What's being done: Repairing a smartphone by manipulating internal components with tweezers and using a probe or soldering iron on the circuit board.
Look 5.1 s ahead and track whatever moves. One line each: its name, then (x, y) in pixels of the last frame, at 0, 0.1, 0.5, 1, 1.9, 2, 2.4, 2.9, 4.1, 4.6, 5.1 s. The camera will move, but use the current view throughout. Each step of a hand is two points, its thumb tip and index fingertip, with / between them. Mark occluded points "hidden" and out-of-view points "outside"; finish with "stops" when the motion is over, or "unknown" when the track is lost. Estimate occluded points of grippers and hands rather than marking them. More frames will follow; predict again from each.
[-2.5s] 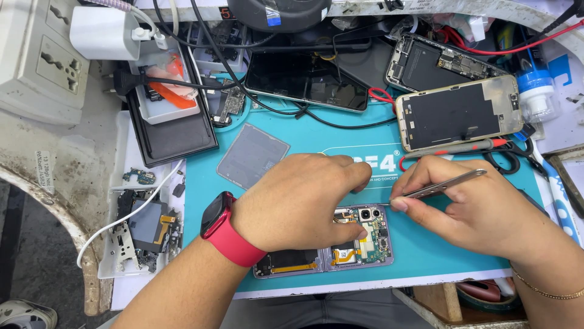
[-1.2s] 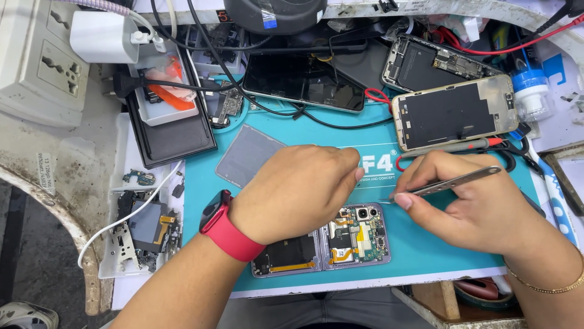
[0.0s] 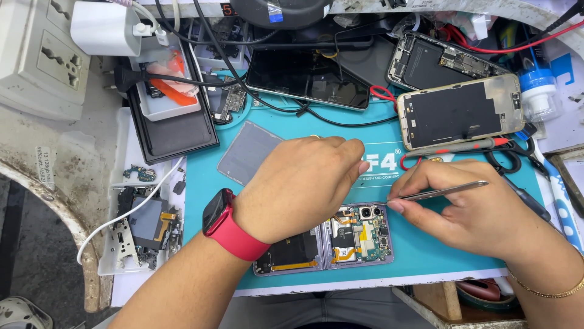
metal tweezers: (438, 192) (436, 193) (455, 198) (446, 186) (434, 190) (438, 188) (463, 191) (472, 177) (442, 183) (427, 199) (425, 201)
left hand: (365, 166)/(340, 173) (359, 166)/(342, 170) (369, 183)/(363, 194) (368, 159)/(333, 178) (360, 154)/(337, 161) (360, 157)/(339, 165) (367, 169)/(369, 193) (376, 177)/(389, 177) (356, 125)/(342, 148) (342, 128)/(333, 137) (332, 124)/(334, 102)
right hand: (395, 206)/(402, 202) (392, 207)/(399, 202) (404, 204)/(419, 191) (399, 203)/(406, 199) (391, 207)/(393, 200) (394, 204)/(399, 198) (416, 197)/(427, 182) (434, 188)/(437, 170) (401, 193)/(403, 186) (391, 209)/(389, 204) (386, 211)/(389, 206)

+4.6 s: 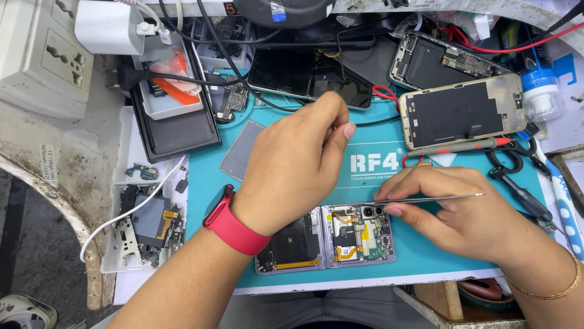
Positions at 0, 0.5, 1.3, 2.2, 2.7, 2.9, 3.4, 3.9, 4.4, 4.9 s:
metal tweezers: (429, 198) (424, 200) (457, 192) (433, 223) (436, 185) (413, 191) (428, 216) stops
grey test probe with red lead: (465, 145) (465, 145) (465, 145) (465, 145) (465, 145) (465, 145) (453, 150) (490, 101) outside (550, 154)
left hand: (344, 127)/(335, 136) (334, 123)/(336, 102) (337, 121)/(331, 123) (360, 164)/(341, 172) (346, 115)/(336, 119) (338, 124)/(349, 81) (331, 112)/(333, 85) (332, 116)/(330, 92) stops
right hand: (392, 209)/(390, 203) (387, 211)/(390, 205) (407, 199)/(415, 202) (402, 248)/(416, 250) (414, 192)/(417, 182) (413, 203)/(419, 196) (435, 162)/(438, 140) (481, 97)/(494, 85) (576, 76)/(581, 60) (531, 157)/(525, 155)

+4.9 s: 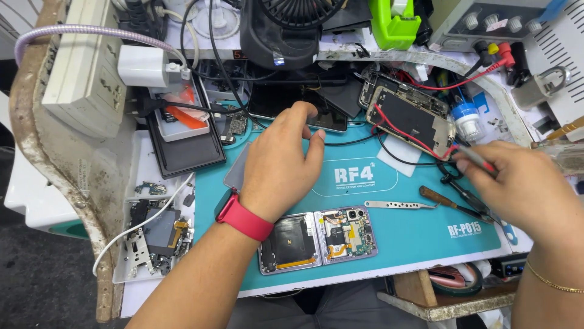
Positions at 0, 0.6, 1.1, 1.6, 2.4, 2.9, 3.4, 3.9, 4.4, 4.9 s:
grey test probe with red lead: (476, 160) (464, 149) (407, 177) (373, 212) (434, 181) (429, 167) (423, 173) (418, 173) (412, 176) (412, 176)
black test lead probe: hidden hidden (327, 123) (317, 111) (335, 170) (342, 175) (340, 184) stops
opened purple flip phone: (317, 239) (317, 239) (317, 239) (314, 229) (309, 209) stops
left hand: (318, 134)/(313, 117) (362, 172)/(351, 162) (327, 141)/(331, 154) (320, 120)/(324, 134) (336, 178)/(338, 177) (342, 187)/(340, 182) (335, 194)/(341, 187) (326, 198)/(330, 193) stops
right hand: (466, 164)/(462, 164) (439, 135)/(436, 125) (381, 196)/(387, 190) (360, 251)/(363, 205) (459, 130)/(407, 157) (401, 168)/(374, 182) (377, 185)/(370, 188) (375, 188)/(383, 189) (372, 191)/(379, 194) (371, 192)/(377, 193)

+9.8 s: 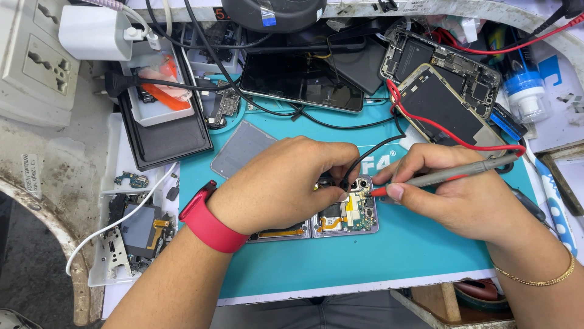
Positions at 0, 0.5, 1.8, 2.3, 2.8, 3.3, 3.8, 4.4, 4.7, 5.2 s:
right hand: (390, 189)/(399, 192) (389, 190)/(412, 195) (387, 191)/(406, 196) stops

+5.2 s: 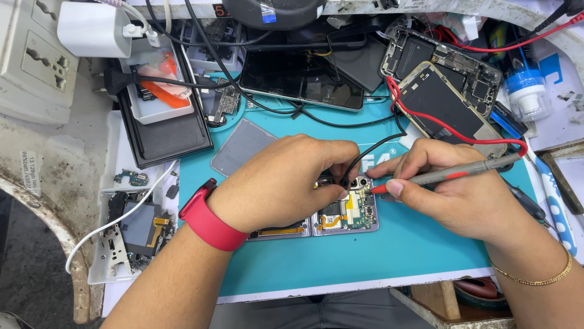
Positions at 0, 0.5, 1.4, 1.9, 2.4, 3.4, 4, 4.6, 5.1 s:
right hand: (388, 185)/(407, 190) (388, 183)/(407, 188) (390, 181)/(408, 184) (390, 183)/(413, 187) (390, 181)/(410, 187) (390, 181)/(408, 185) (391, 172)/(411, 175) (389, 179)/(409, 184) (389, 179)/(409, 184)

